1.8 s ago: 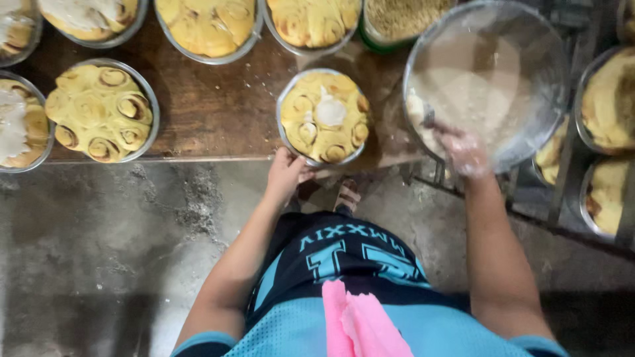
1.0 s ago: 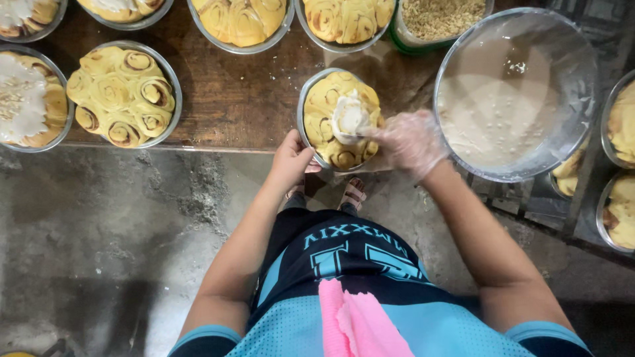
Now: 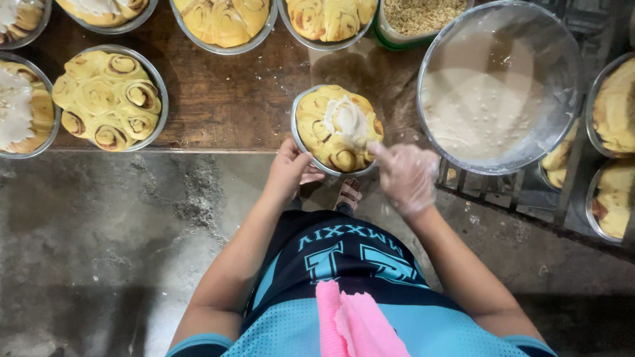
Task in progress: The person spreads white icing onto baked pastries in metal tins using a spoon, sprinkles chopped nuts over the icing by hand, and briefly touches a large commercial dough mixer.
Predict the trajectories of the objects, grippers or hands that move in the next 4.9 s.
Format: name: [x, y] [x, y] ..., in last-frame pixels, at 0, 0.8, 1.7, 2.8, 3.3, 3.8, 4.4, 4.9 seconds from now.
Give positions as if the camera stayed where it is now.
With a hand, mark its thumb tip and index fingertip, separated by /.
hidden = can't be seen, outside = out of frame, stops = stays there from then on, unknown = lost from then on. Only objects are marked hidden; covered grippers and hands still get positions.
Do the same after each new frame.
round metal tin of swirl pastry: [337, 130] [343, 131] [315, 115] [331, 109] [328, 113] [333, 116] [316, 105] [325, 106]
metal spoon: [361, 142] [357, 121] [447, 143] [351, 137] [366, 133] [371, 118] [440, 126] [366, 106]
left hand: [311, 154]/[310, 145] [323, 162]/[321, 153] [274, 142]/[271, 133] [332, 145]/[329, 135] [326, 144]/[322, 134] [316, 146]/[316, 129] [284, 142]/[279, 132] [323, 143]/[319, 131]
right hand: [387, 151]/[376, 146] [371, 136]/[376, 138] [458, 150]/[455, 142] [371, 147]/[360, 135] [386, 145]/[371, 134] [375, 131]/[370, 129] [452, 132]/[447, 124] [382, 123]/[382, 117]

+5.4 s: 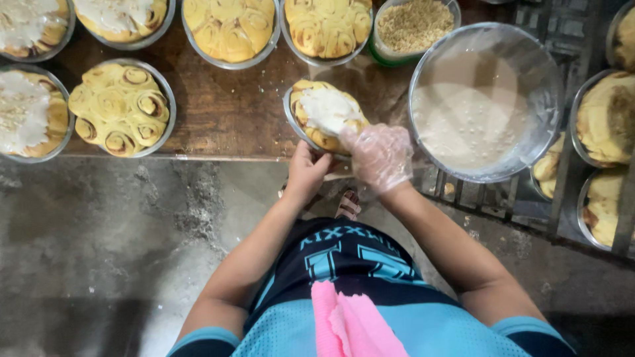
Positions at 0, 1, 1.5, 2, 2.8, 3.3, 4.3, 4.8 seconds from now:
round metal tin of swirl pastry: [326, 119] [327, 123] [323, 122] [334, 121] [338, 117] [314, 121] [330, 117] [330, 122]
metal spoon: [361, 126] [354, 151] [430, 131] [355, 141] [358, 145] [432, 144] [338, 145] [349, 160]
left hand: [329, 152]/[325, 140] [305, 149]/[305, 139] [300, 162]/[301, 155] [328, 154]/[329, 141] [329, 151]/[329, 138] [294, 163]/[294, 156] [328, 158]/[328, 145] [316, 154]/[315, 141]
right hand: [365, 140]/[353, 136] [378, 157]/[365, 151] [434, 147]/[435, 139] [370, 147]/[359, 134] [376, 154]/[371, 147] [444, 156]/[441, 149] [363, 150]/[350, 142] [373, 163]/[368, 160]

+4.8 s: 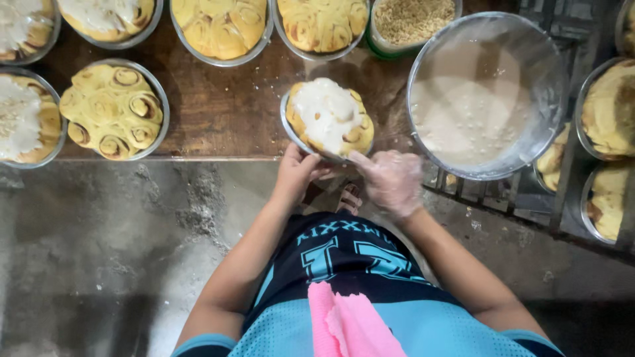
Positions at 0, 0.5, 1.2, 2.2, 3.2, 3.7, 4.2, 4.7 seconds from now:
round metal tin of swirl pastry: [326, 120] [317, 122] [328, 125] [318, 124] [326, 121] [323, 122] [305, 123] [320, 115]
metal spoon: [346, 159] [426, 128] [365, 130] [445, 136] [358, 131] [356, 143] [424, 137] [348, 134]
left hand: [313, 153]/[312, 140] [302, 164]/[300, 157] [317, 155]/[315, 142] [280, 152]/[278, 143] [318, 155]/[315, 145] [309, 150]/[306, 141] [281, 159]/[276, 150] [315, 154]/[313, 145]
right hand: [370, 161]/[365, 158] [429, 140]/[429, 132] [373, 140]/[367, 134] [450, 139]/[453, 143] [361, 158]/[362, 136] [370, 144]/[359, 136] [435, 141]/[434, 135] [371, 139]/[365, 137]

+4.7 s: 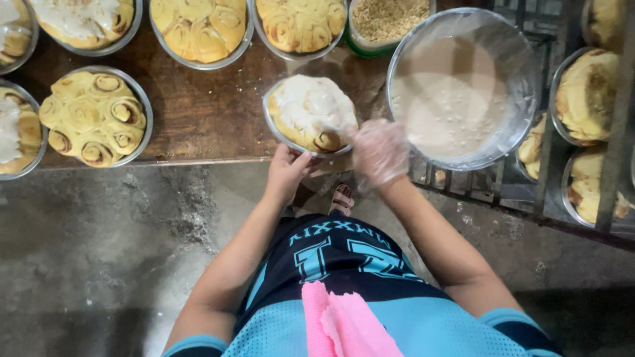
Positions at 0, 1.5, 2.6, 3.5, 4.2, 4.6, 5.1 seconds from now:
round metal tin of swirl pastry: [310, 116] [295, 115] [306, 117] [300, 122] [284, 107] [292, 80] [309, 68]
metal spoon: [337, 133] [412, 134] [318, 151] [466, 150] [455, 128] stops
left hand: [306, 154]/[304, 146] [282, 161]/[282, 153] [305, 152]/[304, 142] [280, 165]/[274, 154] [272, 150]/[261, 133] [276, 127]/[265, 107] [280, 107]/[276, 90]
right hand: [360, 137]/[354, 136] [419, 140]/[418, 134] [335, 145]/[325, 139] [478, 157]/[479, 150] [378, 29]/[373, 23] outside [294, 34]/[288, 32]

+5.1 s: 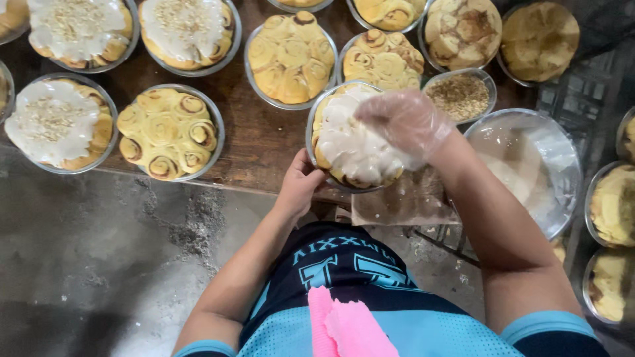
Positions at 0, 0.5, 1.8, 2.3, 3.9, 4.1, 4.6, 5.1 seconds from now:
round metal tin of swirl pastry: [357, 136] [347, 133] [362, 131] [387, 126] [225, 154] [156, 206] [167, 174] [216, 114]
round metal tin of swirl pastry: [171, 133] [171, 133] [171, 133] [171, 133] [171, 133] [171, 133] [258, 150] [374, 164]
left hand: [325, 170]/[324, 152] [316, 170]/[316, 147] [334, 174]/[326, 150] [357, 168]/[351, 146] [216, 211]/[211, 181] [166, 265]/[155, 242] [170, 222]/[162, 205] [206, 173]/[203, 168]
right hand: [368, 122]/[360, 116] [368, 95]/[363, 110] [461, 80]/[458, 77] [425, 131]/[415, 128] [288, 69]/[290, 80] [231, 116]/[231, 112] [320, 146]/[325, 141] [412, 196]/[415, 187]

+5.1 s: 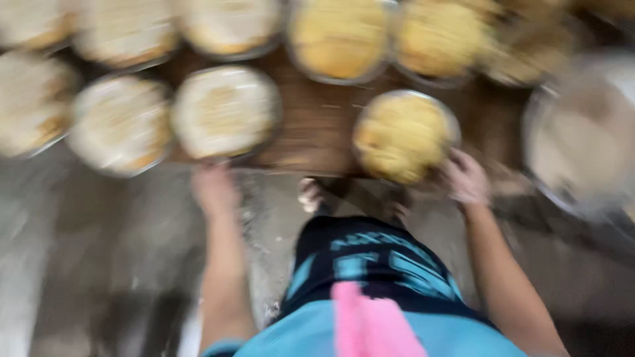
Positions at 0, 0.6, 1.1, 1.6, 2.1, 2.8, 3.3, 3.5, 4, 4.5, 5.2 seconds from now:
round metal tin of swirl pastry: [226, 113] [193, 126] stops
round metal tin of swirl pastry: [406, 137] [352, 136] [376, 148] [386, 142] [397, 148] [394, 154] [392, 153] [387, 146] [377, 137] [380, 143] [385, 151]
metal spoon: [573, 191] [562, 183] [583, 180] [506, 165] [448, 146] [452, 154] [460, 144] [450, 168] [496, 146] [457, 172] [440, 159]
left hand: [227, 176]/[223, 171] [340, 187]/[334, 173] [334, 172]/[332, 168] [369, 187]/[367, 184] [378, 182]/[376, 170] [359, 175]/[360, 168] [358, 150]/[357, 147] [351, 142]/[350, 140] [359, 191]/[361, 186] [374, 184]/[372, 173] [382, 187]/[379, 174]
right hand: [447, 163]/[448, 152] [558, 205]/[555, 196] [581, 194]/[566, 182] [499, 174]/[492, 165] [448, 153]/[443, 145] [460, 148]/[445, 138] [456, 142]/[444, 136] [443, 173]/[429, 159] [490, 156]/[487, 146] [440, 164]/[433, 150] [440, 157]/[435, 154]

